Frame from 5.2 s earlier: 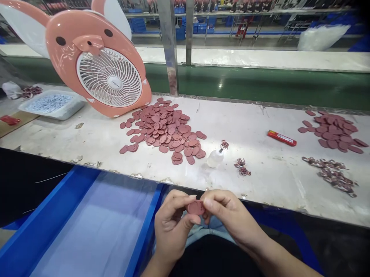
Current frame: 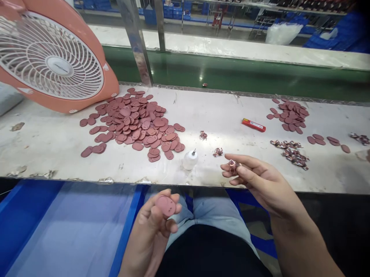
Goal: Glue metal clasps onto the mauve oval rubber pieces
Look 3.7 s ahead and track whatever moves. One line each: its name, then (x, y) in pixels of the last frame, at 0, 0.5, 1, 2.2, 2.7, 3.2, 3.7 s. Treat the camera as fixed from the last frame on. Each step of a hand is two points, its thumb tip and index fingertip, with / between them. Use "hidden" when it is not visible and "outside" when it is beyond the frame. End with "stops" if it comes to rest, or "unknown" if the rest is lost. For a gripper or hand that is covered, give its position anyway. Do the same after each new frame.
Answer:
mauve oval rubber piece: (165, 206) (181, 219) (181, 219) (178, 215) (178, 216) (174, 215) (171, 216)
small metal clasp: (232, 166) (193, 213) (188, 215) (183, 223) (183, 228) (179, 226) (176, 223)
left hand: (161, 200)/(166, 193) (175, 210)/(190, 212) (177, 209)/(188, 220) (176, 206)/(187, 207) (177, 209)/(186, 211) (173, 209)/(182, 210) (164, 211)/(180, 215)
right hand: (237, 165)/(224, 158) (199, 217)/(188, 213) (195, 216)/(185, 214) (193, 221)/(183, 224) (194, 226)/(183, 230) (188, 222)/(178, 225) (186, 226)/(171, 215)

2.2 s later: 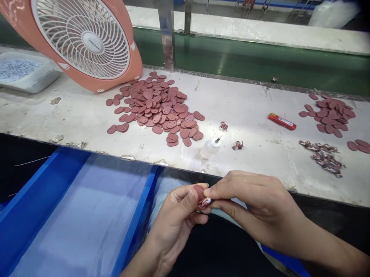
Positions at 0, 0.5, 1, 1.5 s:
left hand: (198, 186)/(207, 189) (199, 189)/(206, 193) (194, 188)/(202, 192) (187, 188)/(200, 195)
right hand: (215, 202)/(207, 202) (215, 207)/(207, 208) (210, 203)/(201, 202) (210, 205)/(197, 192)

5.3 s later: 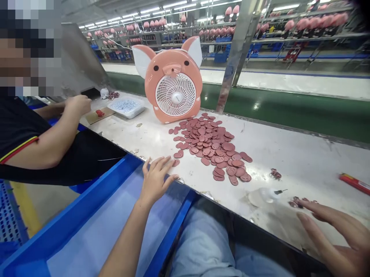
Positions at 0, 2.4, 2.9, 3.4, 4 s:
translucent glue bottle: (261, 198) hidden hidden outside outside
mauve oval rubber piece: (175, 163) (257, 233) (256, 233) (254, 233) (257, 237)
left hand: (176, 172)/(176, 161) (246, 240)/(246, 223) stops

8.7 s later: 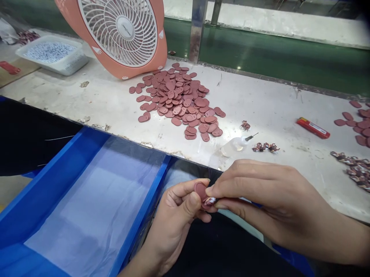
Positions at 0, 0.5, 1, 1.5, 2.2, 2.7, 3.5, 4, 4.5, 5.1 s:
mauve oval rubber piece: (202, 193) (207, 205) (206, 209) (206, 206) (193, 196) (175, 187) (112, 156) hidden hidden hidden
small metal clasp: (210, 202) (225, 225) (225, 231) (221, 225) (202, 203) (180, 193) (117, 152) hidden hidden hidden
left hand: (202, 191)/(209, 184) (209, 211)/(213, 195) (213, 219)/(215, 198) (209, 211)/(213, 196) (190, 197)/(203, 188) (161, 183)/(182, 173) (118, 149)/(119, 149) (123, 137)/(119, 136) unknown
right hand: (223, 201)/(208, 201) (240, 224)/(218, 217) (244, 225)/(217, 223) (234, 221)/(217, 220) (213, 215)/(196, 188) (187, 194)/(174, 189) unknown

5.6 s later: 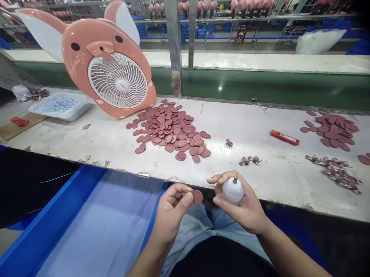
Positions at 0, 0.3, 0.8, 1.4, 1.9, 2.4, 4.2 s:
translucent glue bottle: (232, 190) (229, 203) (234, 196) (309, 196) (264, 204) (280, 227) (276, 222)
mauve oval rubber piece: (197, 197) (212, 225) (205, 225) (200, 207) (203, 199) (203, 203) (204, 207)
left hand: (189, 193)/(191, 192) (206, 220)/(212, 222) (197, 226)/(212, 217) (196, 205)/(202, 193) (202, 196)/(204, 190) (202, 202)/(204, 192) (204, 209)/(204, 194)
right hand: (216, 198)/(221, 186) (216, 225)/(216, 203) (230, 194)/(226, 179) (308, 205)/(290, 174) (241, 202)/(253, 183) (270, 236)/(260, 212) (263, 225)/(256, 204)

